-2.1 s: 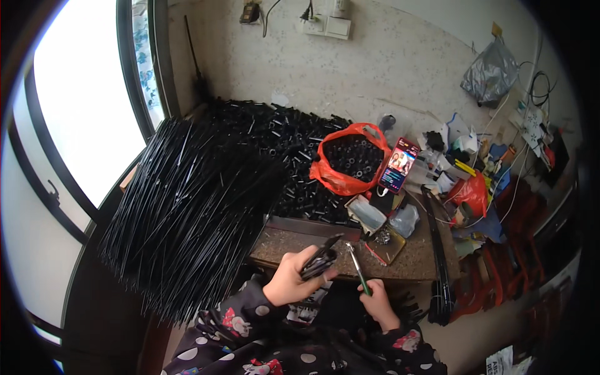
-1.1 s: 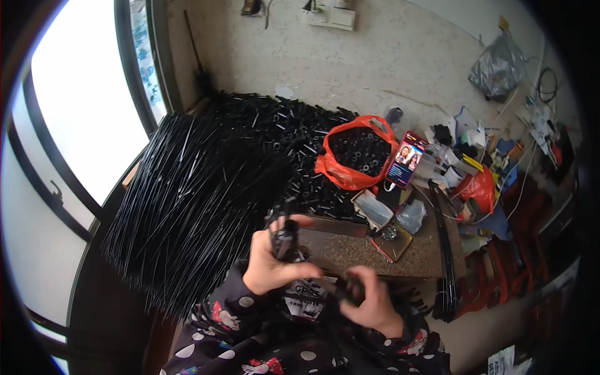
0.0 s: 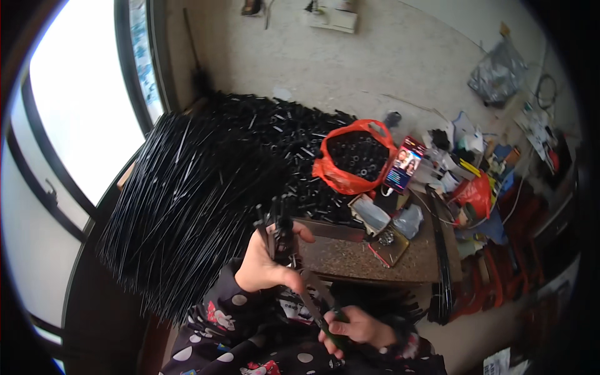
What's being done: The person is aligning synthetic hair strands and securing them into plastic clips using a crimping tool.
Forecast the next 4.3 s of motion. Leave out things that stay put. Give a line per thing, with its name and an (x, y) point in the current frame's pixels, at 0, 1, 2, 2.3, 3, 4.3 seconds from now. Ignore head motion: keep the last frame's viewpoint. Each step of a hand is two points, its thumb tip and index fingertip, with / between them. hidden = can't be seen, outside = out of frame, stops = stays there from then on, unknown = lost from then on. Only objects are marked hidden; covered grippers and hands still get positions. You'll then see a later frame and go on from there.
green-handled crimping pliers: (321, 306) (329, 294) (344, 281) (332, 291) (331, 301) (338, 284)
bundle of thin black rods: (281, 239) (295, 244) (282, 251) (273, 245) (287, 238) (297, 244)
left hand: (309, 289)/(309, 237) (331, 278)/(322, 253) (295, 282)/(300, 264) (283, 275)/(302, 258) (299, 255)/(303, 248) (330, 286)/(319, 244)
right hand: (329, 329)/(322, 324) (317, 317)/(318, 313) (374, 304)/(373, 293) (362, 313)/(361, 300) (358, 314)/(340, 324) (348, 297)/(352, 285)

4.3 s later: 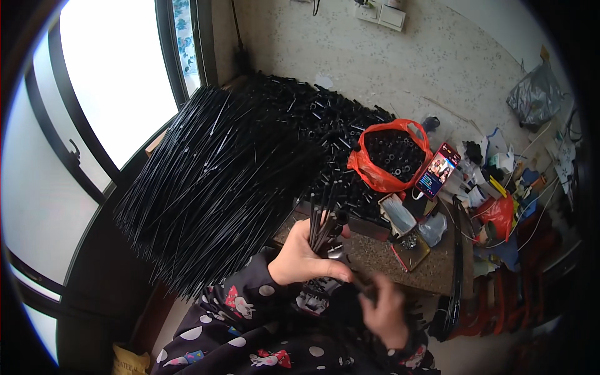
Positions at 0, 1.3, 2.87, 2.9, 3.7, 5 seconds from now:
green-handled crimping pliers: (356, 279) (399, 240) (355, 290) (351, 295) (360, 295) (366, 248)
bundle of thin black rods: (325, 232) (342, 239) (312, 225) (316, 228) (344, 246) (388, 292)
left hand: (353, 281)/(347, 235) (368, 266)/(364, 239) (339, 271)/(346, 216) (345, 271)/(349, 223) (366, 268)/(353, 252) (373, 287)/(372, 233)
right hand: (364, 294)/(371, 283) (408, 251)/(407, 247) (359, 315)/(352, 309) (356, 316)/(348, 308) (358, 312)/(358, 300) (376, 279)/(382, 271)

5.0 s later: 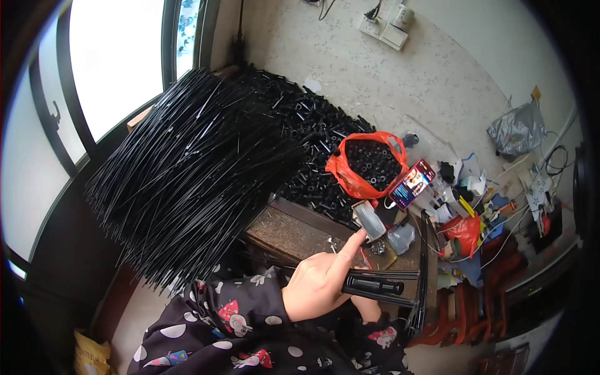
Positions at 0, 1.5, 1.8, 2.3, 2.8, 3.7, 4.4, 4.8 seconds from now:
green-handled crimping pliers: (336, 247) (347, 253) stops
bundle of thin black rods: (366, 284) (353, 268) (356, 273) (377, 261) (370, 262) hidden (343, 267) (341, 266)
left hand: (350, 281)/(354, 228) (353, 273)/(350, 262) (361, 263)/(353, 254) (349, 167)/(348, 168) (364, 180)/(364, 177) (330, 252)/(339, 249) (334, 257)/(338, 248) (340, 262)/(343, 256)
right hand: (343, 279)/(349, 272) (359, 271)/(362, 266) (371, 272)/(367, 268) (391, 253)/(386, 250) (380, 252)/(378, 246) (346, 269)/(345, 260) (356, 269)/(351, 255) (356, 265)/(356, 251)

